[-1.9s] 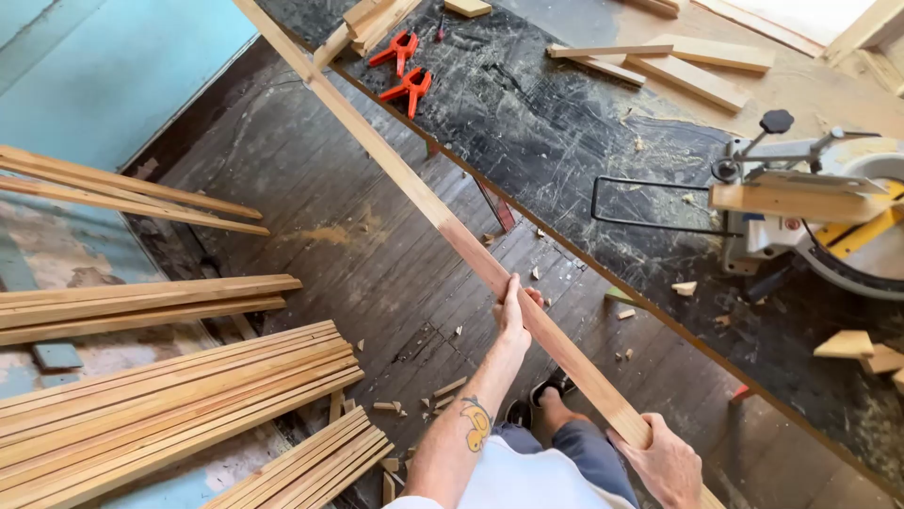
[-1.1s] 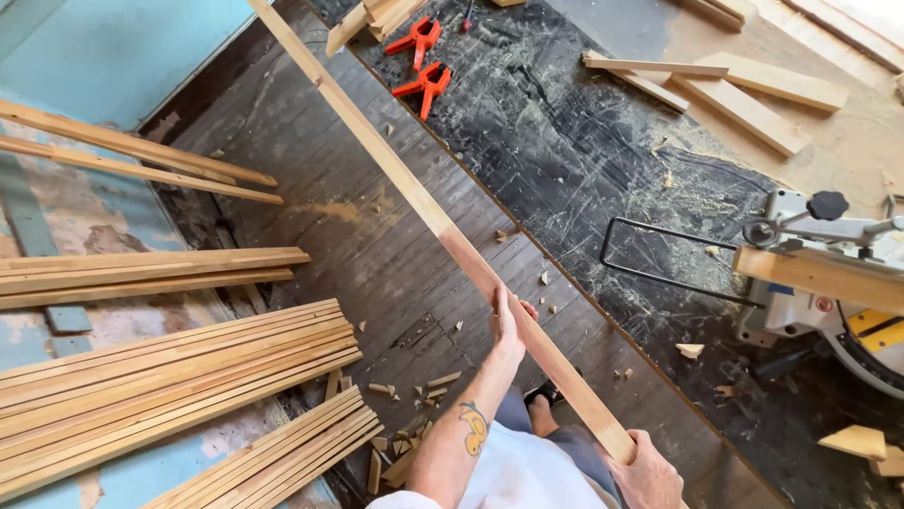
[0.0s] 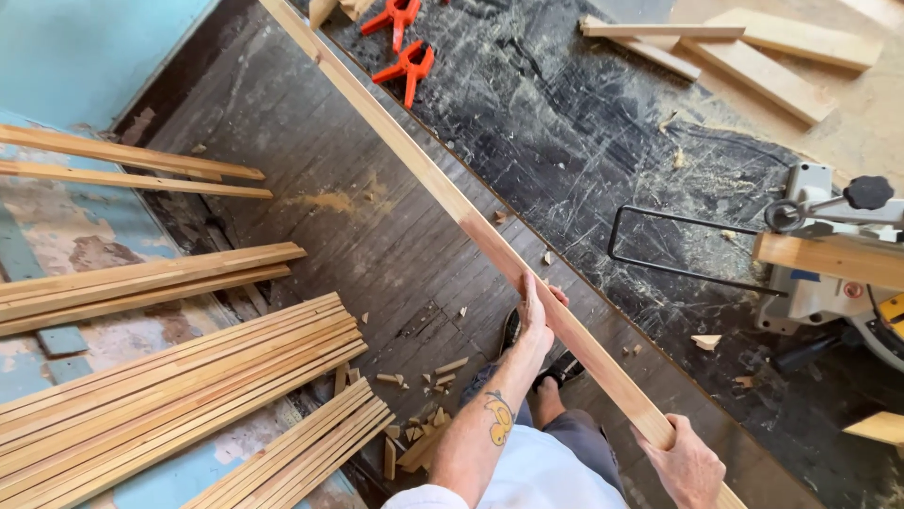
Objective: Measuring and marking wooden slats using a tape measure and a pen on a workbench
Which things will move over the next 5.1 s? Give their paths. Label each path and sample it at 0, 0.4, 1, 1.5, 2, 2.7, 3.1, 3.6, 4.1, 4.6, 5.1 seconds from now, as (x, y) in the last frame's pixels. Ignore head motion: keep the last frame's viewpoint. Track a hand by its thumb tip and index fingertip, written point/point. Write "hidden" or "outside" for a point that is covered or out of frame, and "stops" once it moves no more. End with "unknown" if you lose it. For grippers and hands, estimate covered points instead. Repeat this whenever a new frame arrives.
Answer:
long wooden slat: (525, 280) (544, 279) (516, 282) (517, 280) (525, 276) (559, 301) (581, 310) (581, 297) (583, 299) (583, 299) (580, 292)
left hand: (526, 269)/(552, 288) (543, 266)/(568, 292) (517, 272)/(536, 288) (514, 264)/(535, 282) (524, 262)/(544, 280) (537, 245)/(532, 258) (534, 233)/(514, 241) (540, 237)/(524, 239) (549, 239)/(528, 245) (556, 236)/(532, 241) (544, 230)/(527, 235)
right hand: (636, 432)/(668, 425) (645, 434)/(679, 428) (622, 429)/(651, 423) (618, 421)/(649, 412) (622, 419)/(650, 411) (637, 393)/(655, 379) (646, 376)/(670, 361) (653, 365)/(674, 348) stops

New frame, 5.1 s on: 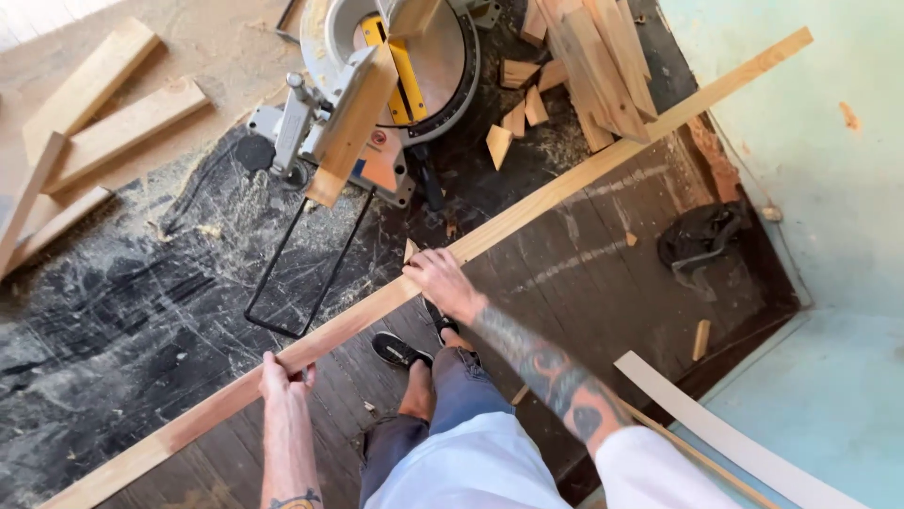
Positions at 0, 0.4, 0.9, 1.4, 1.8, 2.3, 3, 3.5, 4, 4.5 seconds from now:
long wooden slat: (346, 325) (352, 327) (353, 339) (352, 357) (376, 360) stops
miter saw: (384, 68) (384, 68) (384, 68) (384, 68) (384, 68) (405, 62) (414, 82) (398, 70) (390, 62) (368, 90)
left hand: (268, 348)/(272, 363) (262, 355)/(266, 370) (257, 340)/(273, 342) (257, 362)/(273, 376) (275, 371)/(277, 373) (268, 271)/(206, 261) (266, 195)/(241, 216) (360, 229)/(364, 242) (330, 223)/(337, 237) (294, 255)/(295, 265)
right hand: (421, 288)/(403, 271) (600, 316)/(564, 313) (613, 217)/(583, 209) (589, 203)/(563, 195) (519, 153)/(504, 165) (472, 77)/(474, 92) (479, 71)/(473, 91) (471, 53)/(465, 72) (465, 48)/(467, 79) (455, 95)/(445, 107)

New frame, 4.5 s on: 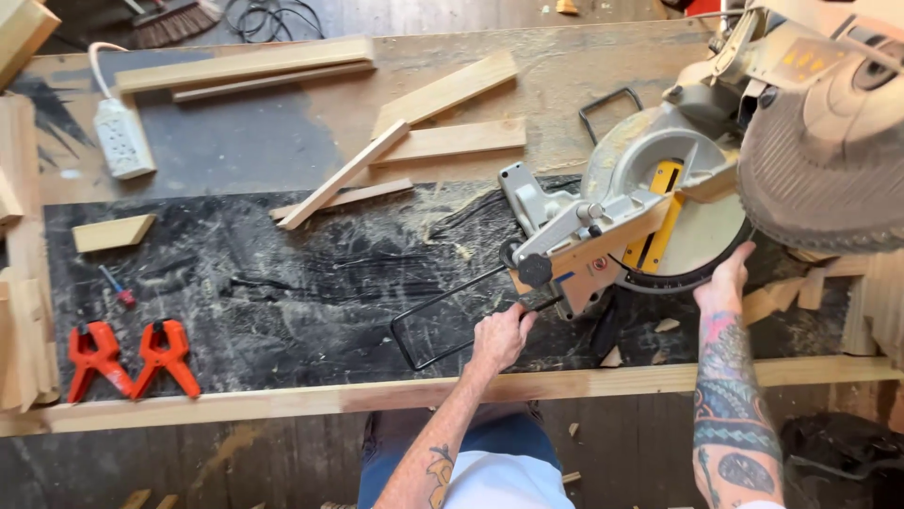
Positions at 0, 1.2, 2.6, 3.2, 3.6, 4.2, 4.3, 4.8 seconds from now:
miter saw: (671, 198) (534, 256) (409, 287) (340, 297) (338, 296) (323, 305) (333, 298) (383, 282)
left hand: (534, 315)/(523, 319) (376, 338)/(372, 337) (237, 350)/(239, 348) (165, 362)/(169, 359) (143, 365)/(153, 356) (124, 370)/(132, 365) (134, 367)/(139, 359) (37, 390)/outside
right hand: (755, 245)/(723, 239) (606, 313)/(588, 317) (460, 343)/(460, 345) (381, 364)/(391, 364) (395, 366)/(405, 368) (368, 377)/(381, 385) (383, 369)/(393, 376) (402, 360)/(404, 345)

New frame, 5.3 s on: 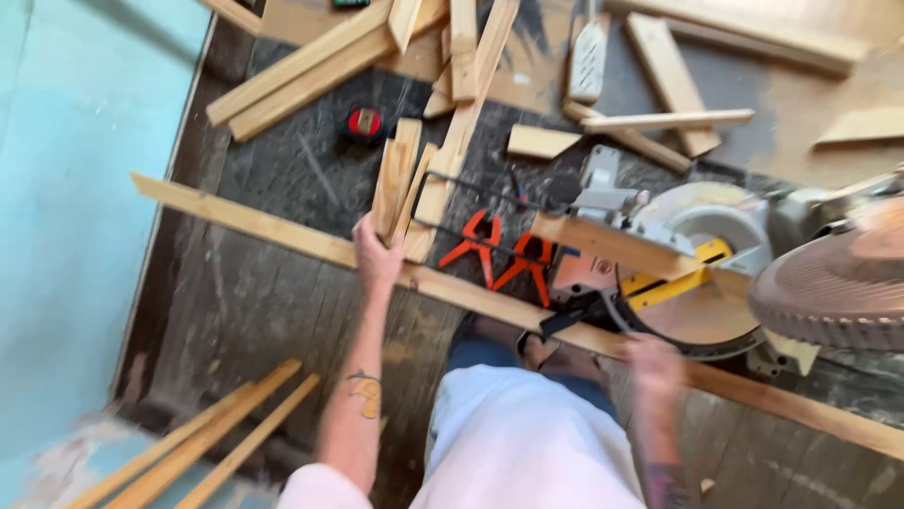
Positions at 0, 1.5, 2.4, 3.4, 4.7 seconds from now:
bunch of short wooden offcuts: (391, 184) (408, 169) (393, 177) (368, 172) (368, 172)
narrow wooden offcut: (415, 191) (415, 191) (415, 191) (412, 177) (394, 167)
miter-cut wooden piece: (434, 206) (444, 214) (444, 215) (432, 192) (413, 180)
medium-length wooden board: (466, 116) (466, 116) (466, 116) (466, 116) (440, 95)
left hand: (399, 233)/(370, 213) (400, 200)/(389, 165) (392, 199)/(387, 173) (427, 231)/(396, 176) (405, 223)/(382, 172)
right hand: (632, 345)/(630, 339) (427, 153)/(471, 154) (436, 173)/(455, 195) (445, 169)/(466, 204) (448, 161)/(457, 193)

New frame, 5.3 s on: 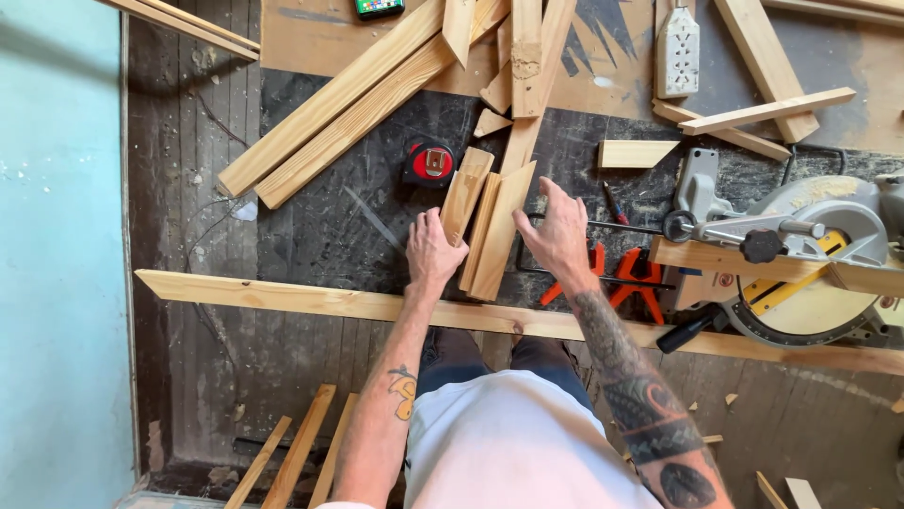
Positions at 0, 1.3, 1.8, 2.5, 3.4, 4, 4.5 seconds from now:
red and black tape measure: (431, 163) (530, 119) (628, 89) (621, 93) stops
bunch of short wooden offcuts: (460, 205) (593, 332) (630, 341) (607, 290) (617, 316) stops
small triangular wood scrap: (490, 123) (490, 123) (490, 123) (490, 123) (490, 123) (490, 123) (512, 82)
left hand: (458, 244)/(437, 211) (543, 144)/(549, 97) (639, 121)/(646, 55) (496, 123)/(488, 59) (550, 76)/(557, 39) (488, 128)/(493, 85) (511, 102)/(493, 76)
right hand: (516, 214)/(543, 180) (560, 361)/(560, 347) (593, 375)/(592, 360) (572, 336)/(576, 322) (579, 354)/(581, 345) stops

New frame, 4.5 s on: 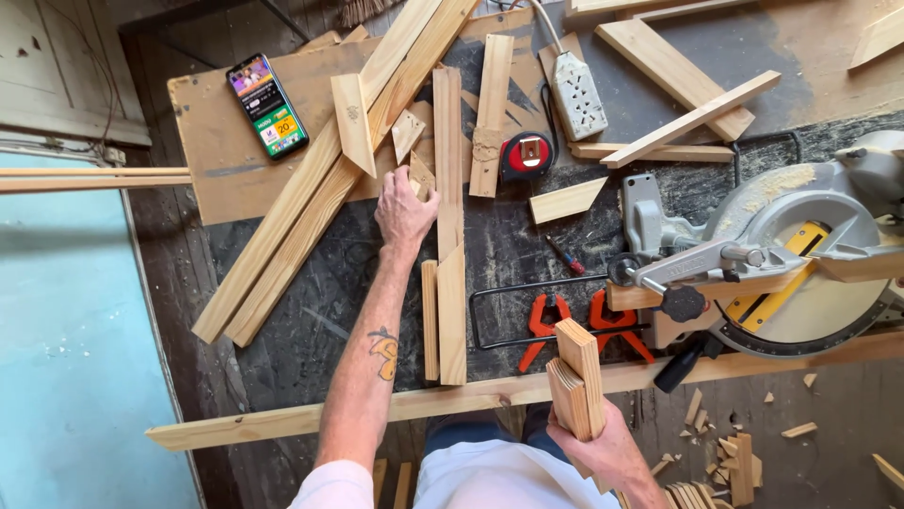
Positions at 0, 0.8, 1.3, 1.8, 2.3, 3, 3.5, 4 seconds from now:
bunch of short wooden offcuts: (576, 382) (584, 379) (588, 381) (595, 389) (604, 400) (574, 406) (564, 398) (541, 394)
small triangular wood scrap: (421, 175) (413, 139) (425, 133) (530, 117) (646, 100) stops
small angled wood scrap: (407, 134) (407, 134) (419, 115) (522, 114) (628, 113) stops
left hand: (431, 188)/(407, 170) (407, 174)/(392, 124) (421, 165)/(413, 128) (475, 136)/(461, 84) (617, 93)/(596, 30) (509, 103)/(493, 60) (436, 174)/(412, 137) (414, 297)/(400, 266)
right hand: (550, 428)/(557, 419) (561, 427)/(567, 418) (567, 425)/(576, 415) (580, 434)/(582, 412) (583, 446)/(591, 423) (557, 451)/(559, 398) (548, 448)/(554, 428) (524, 447)/(530, 438)

